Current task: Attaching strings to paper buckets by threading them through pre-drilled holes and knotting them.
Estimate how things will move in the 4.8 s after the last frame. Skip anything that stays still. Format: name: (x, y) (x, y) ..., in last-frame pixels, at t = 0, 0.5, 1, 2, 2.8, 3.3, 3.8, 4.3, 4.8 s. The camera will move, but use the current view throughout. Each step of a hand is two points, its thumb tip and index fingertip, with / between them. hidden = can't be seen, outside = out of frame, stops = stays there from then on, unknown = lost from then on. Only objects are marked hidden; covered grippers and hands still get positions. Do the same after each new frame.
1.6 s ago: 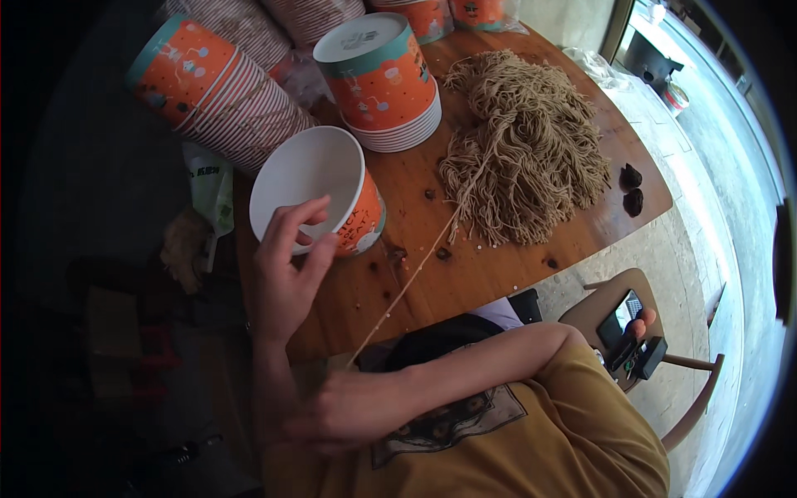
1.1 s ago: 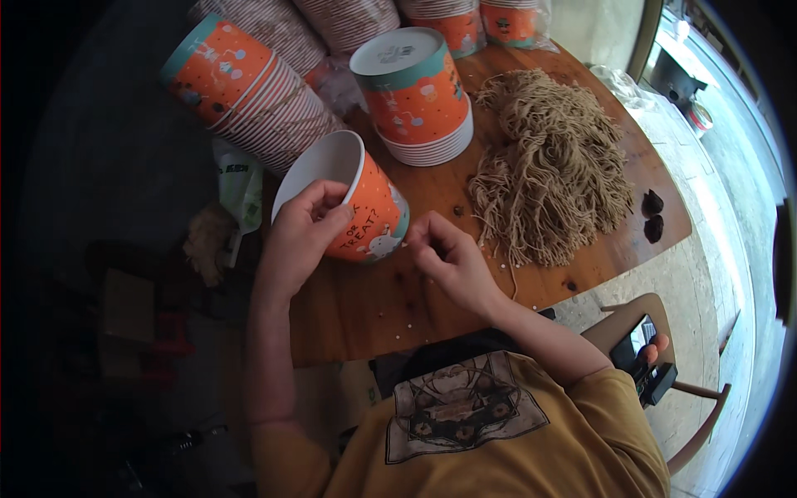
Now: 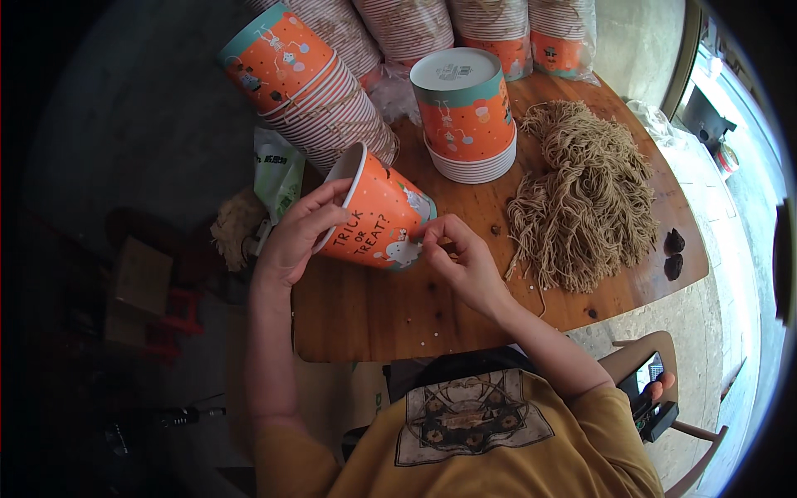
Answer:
orange Halloween paper bucket: (371, 212) (366, 226) (361, 233) (363, 235) (364, 234) (369, 230) stops
piece of tan twine: (479, 265) (476, 266) (466, 272) (464, 267) (410, 194) (424, 206) (432, 208) (432, 223) (431, 211)
left hand: (346, 209)/(360, 187) (327, 261)/(344, 225) (378, 242)/(389, 216) (399, 238)/(404, 241) (410, 202)/(417, 197) (420, 210)/(429, 213) (417, 208)/(423, 211) (415, 212)/(422, 208) (421, 216)/(427, 214)
right hand: (428, 247)/(430, 247) (422, 250)/(427, 248) (412, 265)/(416, 257) (417, 248)/(427, 244) (411, 207)/(415, 205) (424, 186)/(429, 189) (435, 223)/(445, 224) (419, 244)/(429, 243) (444, 179)/(437, 203)

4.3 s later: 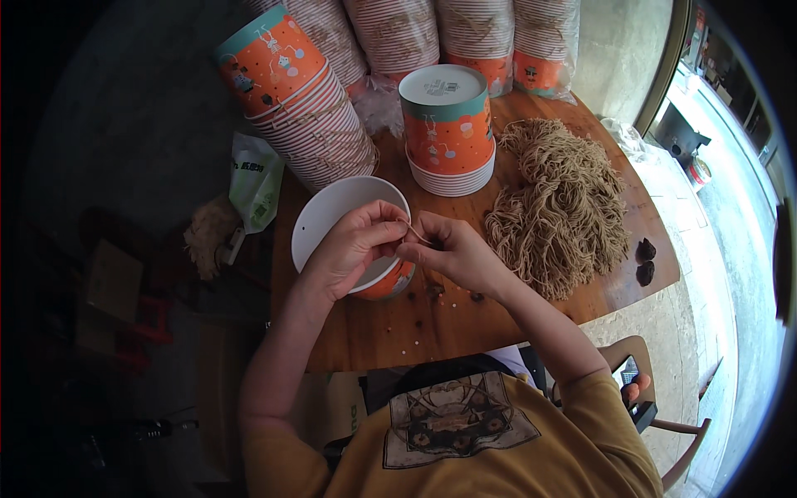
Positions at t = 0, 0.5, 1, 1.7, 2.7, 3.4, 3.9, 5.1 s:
piece of tan twine: (416, 233) (416, 220) (408, 214) (410, 229) (406, 232) (404, 237) (410, 239) (413, 237)
left hand: (400, 222)/(406, 218) (405, 225)/(410, 224) (410, 226)/(413, 225) (402, 223)/(408, 220) (401, 237)/(394, 218) (400, 244)/(399, 238) (402, 241)/(399, 234) (406, 237)/(404, 200)
right hand: (402, 253)/(412, 252) (430, 190)/(422, 213) (420, 189)/(412, 208) (408, 242)/(421, 244) (413, 244)/(423, 235) (414, 243)/(420, 236) (416, 249)/(422, 240) (418, 240)/(422, 240)

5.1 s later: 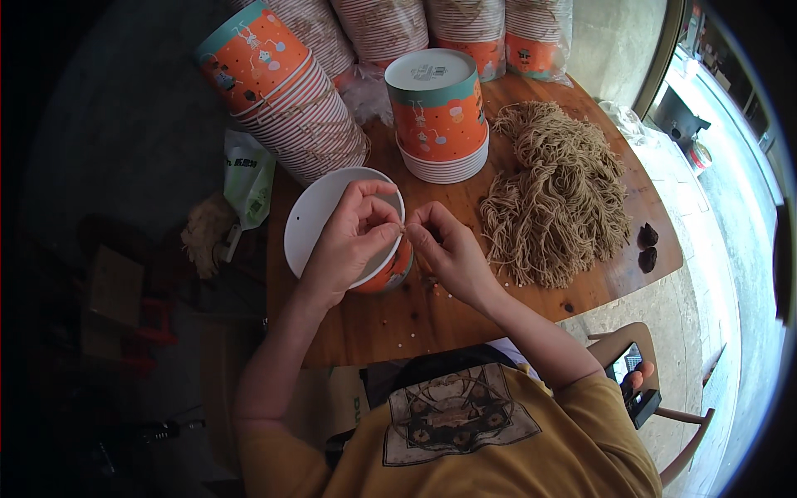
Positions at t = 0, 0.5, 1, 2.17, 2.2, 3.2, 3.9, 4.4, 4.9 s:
left hand: (395, 228)/(393, 190) (396, 231)/(395, 194) (394, 228)/(394, 195) (396, 229)/(393, 209) (396, 228)/(393, 209) (394, 230)/(392, 208) (396, 228)/(393, 204) (394, 229)/(393, 211) (388, 235)/(391, 225)

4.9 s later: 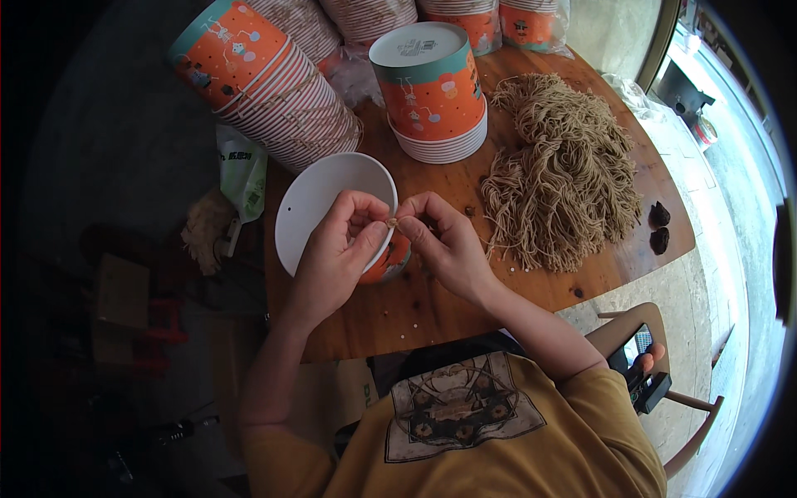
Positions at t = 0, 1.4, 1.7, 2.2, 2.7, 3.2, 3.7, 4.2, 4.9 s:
right hand: (402, 225)/(403, 221) (398, 227)/(402, 219) (397, 228)/(400, 219) (400, 229)/(405, 218) (405, 226)/(407, 219) (403, 238)/(406, 225) (403, 229)/(405, 220) (406, 229)/(404, 218) (416, 214)/(412, 211)

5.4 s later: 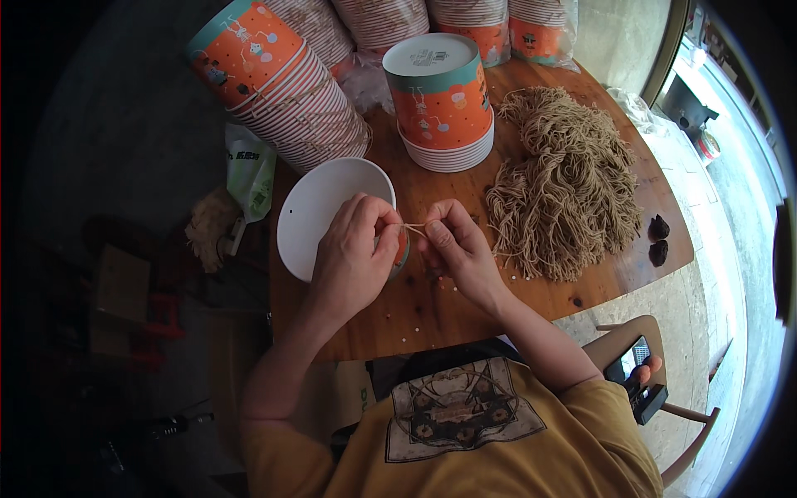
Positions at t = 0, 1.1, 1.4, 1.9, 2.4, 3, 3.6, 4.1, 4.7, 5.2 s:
orange Halloween paper bucket: (341, 222) (347, 201) (342, 205) (368, 199) (345, 219) stops
piece of tan twine: (411, 227) (394, 218) (355, 222) (363, 165) (374, 197) (384, 219) (359, 239) (356, 234) (366, 228) (366, 223)
left hand: (392, 228)/(386, 219) (379, 246)/(374, 220) (385, 239)/(384, 215) (296, 227)/(305, 230) (275, 204)/(287, 197) (432, 275)/(425, 263) (400, 304)/(413, 274) (382, 274)/(390, 255) (379, 260)/(370, 244) (379, 258)/(379, 229)
right hand: (431, 222)/(426, 228) (414, 188)/(408, 221) (376, 209)/(373, 227) (502, 90)/(460, 87) (490, 170)/(470, 170) (461, 230)/(451, 220) (417, 299)/(400, 265) (414, 266)/(408, 256) (417, 255)/(427, 252) (405, 248)/(417, 246)

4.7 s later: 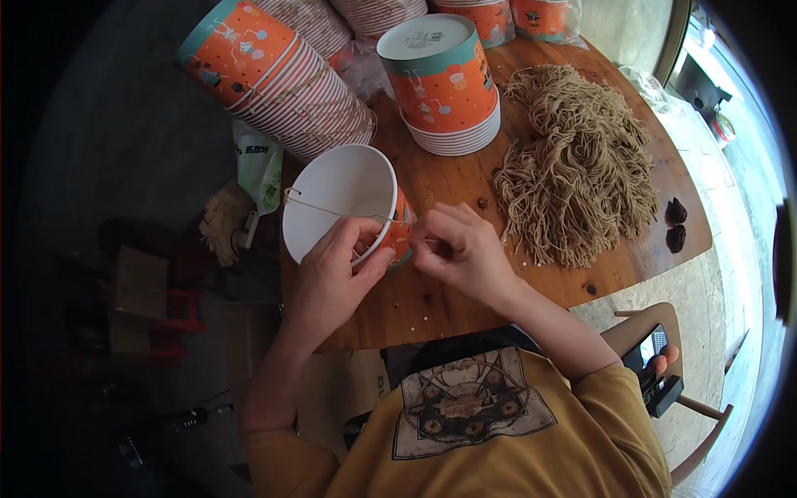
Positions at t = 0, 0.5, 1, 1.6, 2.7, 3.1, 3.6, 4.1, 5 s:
piece of tan twine: (367, 218) (368, 213) (367, 213) (384, 205) (391, 214) (385, 196) (375, 200) (356, 198) (353, 197)
left hand: (382, 250)/(372, 234) (383, 248)/(382, 218) (378, 236)/(385, 218) (378, 221)/(379, 225) (361, 210)/(363, 217) (363, 208)/(375, 204) (361, 219)/(368, 209) (378, 239)/(380, 240) (376, 239)/(377, 236)
right hand: (421, 243)/(430, 240) (409, 236)/(421, 234) (403, 236)/(416, 235) (402, 235)/(413, 233) (415, 239)/(416, 225) (405, 239)/(409, 229) (413, 237)/(410, 226) (411, 244)/(405, 231) (409, 247)/(406, 235)

